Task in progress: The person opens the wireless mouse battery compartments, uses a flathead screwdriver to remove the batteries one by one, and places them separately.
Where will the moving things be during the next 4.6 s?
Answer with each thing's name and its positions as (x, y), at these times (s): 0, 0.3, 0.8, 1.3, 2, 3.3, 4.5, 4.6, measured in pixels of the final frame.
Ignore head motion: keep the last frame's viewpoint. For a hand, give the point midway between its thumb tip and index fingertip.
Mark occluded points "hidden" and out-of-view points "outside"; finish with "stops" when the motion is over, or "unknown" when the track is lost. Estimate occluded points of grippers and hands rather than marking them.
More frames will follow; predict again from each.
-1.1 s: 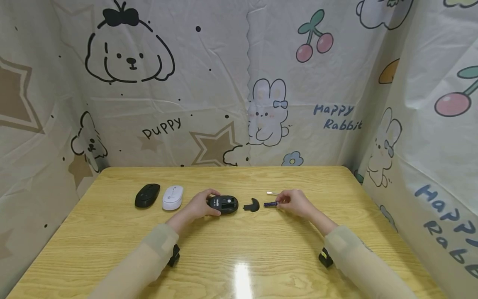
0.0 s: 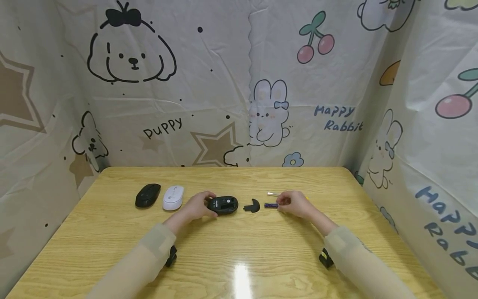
left hand: (217, 204) (214, 202) (206, 194) (197, 185) (179, 180) (172, 192) stops
right hand: (276, 204) (277, 201) (265, 193) (241, 184) (206, 186) (183, 201) stops

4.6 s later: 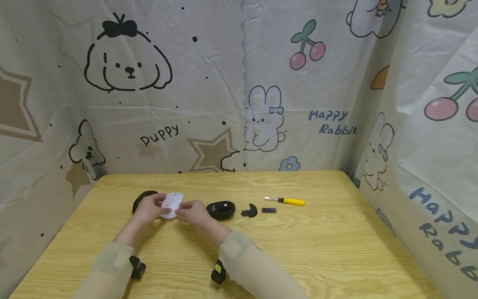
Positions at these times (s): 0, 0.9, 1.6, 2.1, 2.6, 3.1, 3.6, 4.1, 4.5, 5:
white wireless mouse: (172, 204) (178, 193) (188, 185) (195, 181) (205, 184) (220, 198) (227, 208) (228, 213) (229, 211) (227, 208)
left hand: (171, 201) (176, 190) (184, 184) (190, 183) (199, 187) (212, 204) (219, 212) (222, 215) (221, 211) (223, 208)
right hand: (178, 207) (188, 196) (199, 184) (207, 178) (217, 180) (231, 190) (237, 200) (238, 204) (242, 204) (243, 205)

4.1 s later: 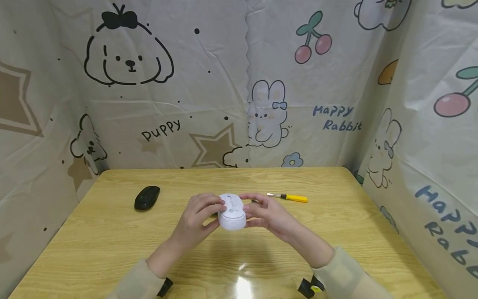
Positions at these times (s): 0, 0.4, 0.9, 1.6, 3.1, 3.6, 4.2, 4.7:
white wireless mouse: (232, 212) (232, 211) (231, 207) (232, 223) (237, 215) stops
left hand: (225, 213) (224, 208) (226, 206) (231, 213) stops

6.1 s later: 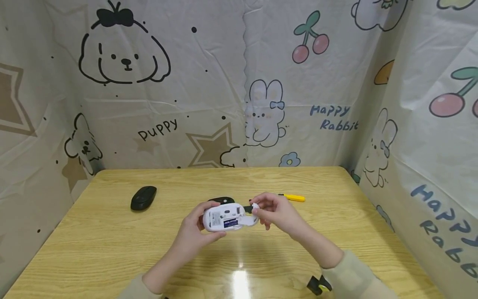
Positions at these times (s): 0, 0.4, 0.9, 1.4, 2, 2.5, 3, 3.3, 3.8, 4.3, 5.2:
white wireless mouse: (223, 217) (218, 217) (217, 216) (216, 216) (215, 216) (216, 216) (212, 213) stops
dark blue battery: (231, 223) (225, 223) (224, 222) (223, 222) (222, 222) (222, 222) (220, 218) stops
left hand: (223, 217) (217, 216) (215, 216) (214, 215) (213, 215) (214, 215) (211, 213) stops
right hand: (251, 207) (256, 205) (255, 210) (252, 213) (251, 217) (252, 216) (258, 207) (265, 200) (278, 195) (283, 195) (284, 195)

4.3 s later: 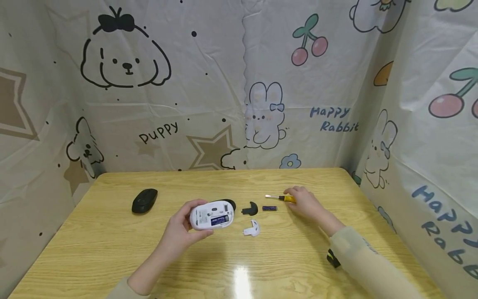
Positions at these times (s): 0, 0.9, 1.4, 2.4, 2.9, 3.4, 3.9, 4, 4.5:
yellow-handled flathead screwdriver: (286, 198) (286, 198) (284, 199) (281, 188) (275, 185) (268, 184) hidden hidden hidden
right hand: (284, 197) (285, 197) (285, 197) (284, 187) (282, 182) (281, 181) (275, 186) (273, 188) (267, 201)

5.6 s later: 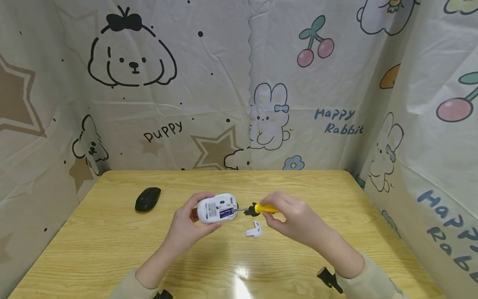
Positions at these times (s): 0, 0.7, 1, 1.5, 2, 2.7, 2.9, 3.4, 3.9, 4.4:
yellow-handled flathead screwdriver: (259, 208) (260, 209) (263, 207) (265, 206) (264, 205) (262, 200) (264, 200) (274, 194) (285, 188) (287, 188)
right hand: (261, 209) (263, 209) (267, 206) (269, 205) (265, 204) (266, 201) (267, 201) (278, 195) (288, 189) (289, 187)

